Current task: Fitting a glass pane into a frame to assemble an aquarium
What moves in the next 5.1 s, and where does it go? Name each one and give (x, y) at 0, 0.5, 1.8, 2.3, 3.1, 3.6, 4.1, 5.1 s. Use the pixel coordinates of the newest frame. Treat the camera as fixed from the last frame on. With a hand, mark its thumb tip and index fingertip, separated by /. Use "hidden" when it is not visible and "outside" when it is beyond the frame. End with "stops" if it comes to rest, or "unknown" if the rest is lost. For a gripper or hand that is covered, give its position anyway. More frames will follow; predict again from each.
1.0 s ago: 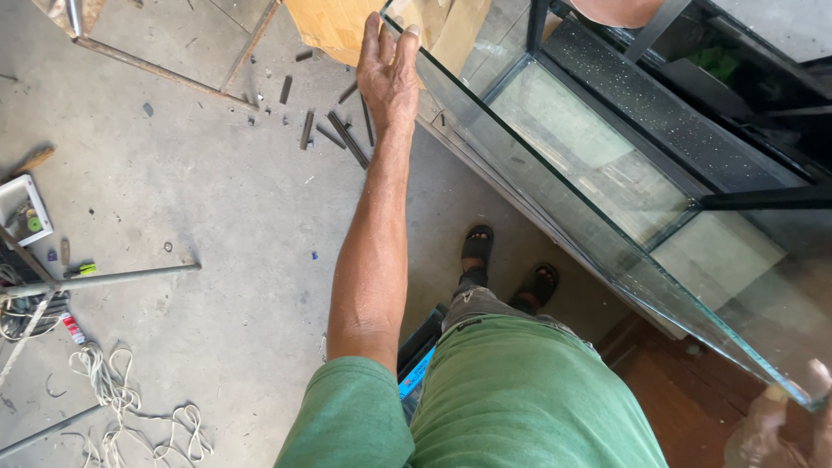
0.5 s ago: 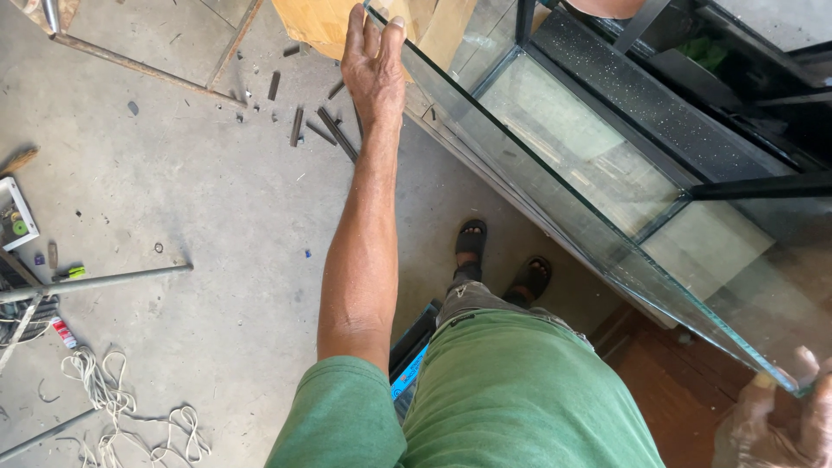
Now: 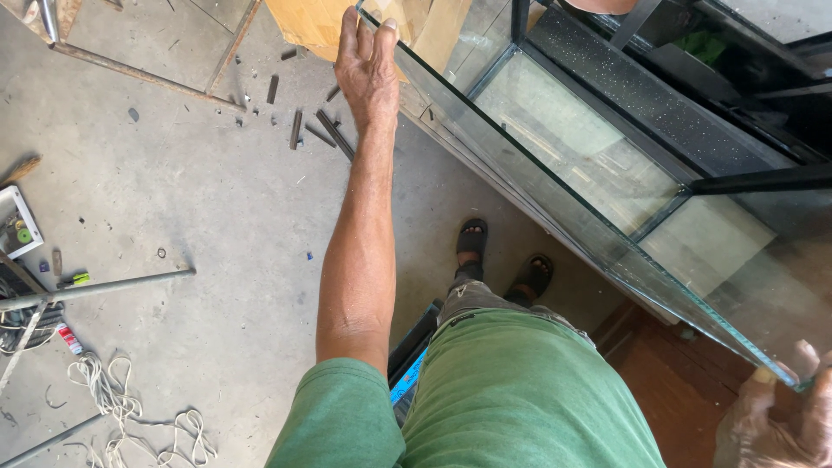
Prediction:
clear glass pane: (559, 208) (557, 208) (579, 192) (621, 213) (636, 230) (632, 239) stops
left hand: (390, 32)/(348, 12) (389, 29)/(347, 11) (385, 32)/(381, 15) (399, 31)/(394, 37) (401, 40)/(395, 52) (396, 41)/(392, 53) (391, 44)/(389, 47) (390, 41)/(385, 58)
right hand: (767, 368)/outside (764, 370)/outside (774, 365)/outside (771, 369)/outside (772, 375)/outside (767, 376)/outside (764, 377)/(825, 377) (768, 376)/(828, 377)

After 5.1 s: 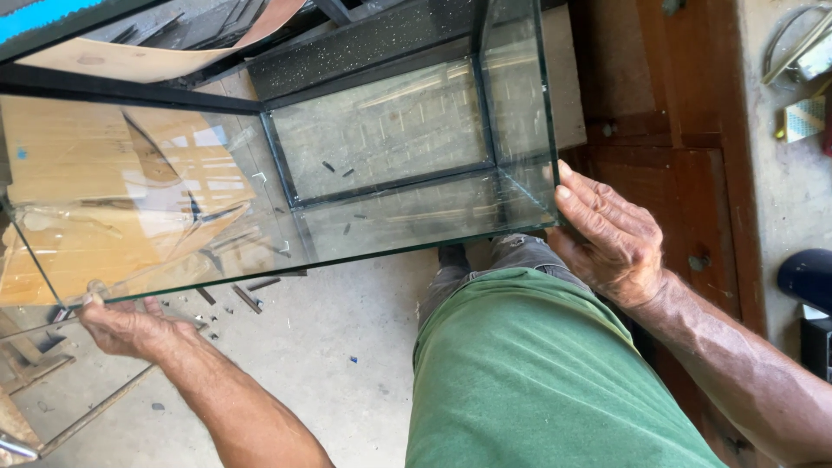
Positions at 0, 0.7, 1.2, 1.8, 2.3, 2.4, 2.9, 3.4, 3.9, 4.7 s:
clear glass pane: (370, 231) (356, 230) (326, 245) (316, 251) (314, 252) (314, 253) (311, 255) (313, 255) (315, 253) (326, 244)
left hand: (90, 308)/(111, 311) (95, 306)/(101, 302) (82, 297)/(83, 290) stops
right hand: (549, 216)/(558, 192) (549, 212)/(557, 192) (552, 214)/(552, 194) (556, 209)/(558, 166) (552, 212)/(553, 177) (554, 211)/(556, 172) (553, 210)/(552, 175) (557, 220)/(557, 184) (556, 214)/(556, 179) (551, 213)/(558, 193)

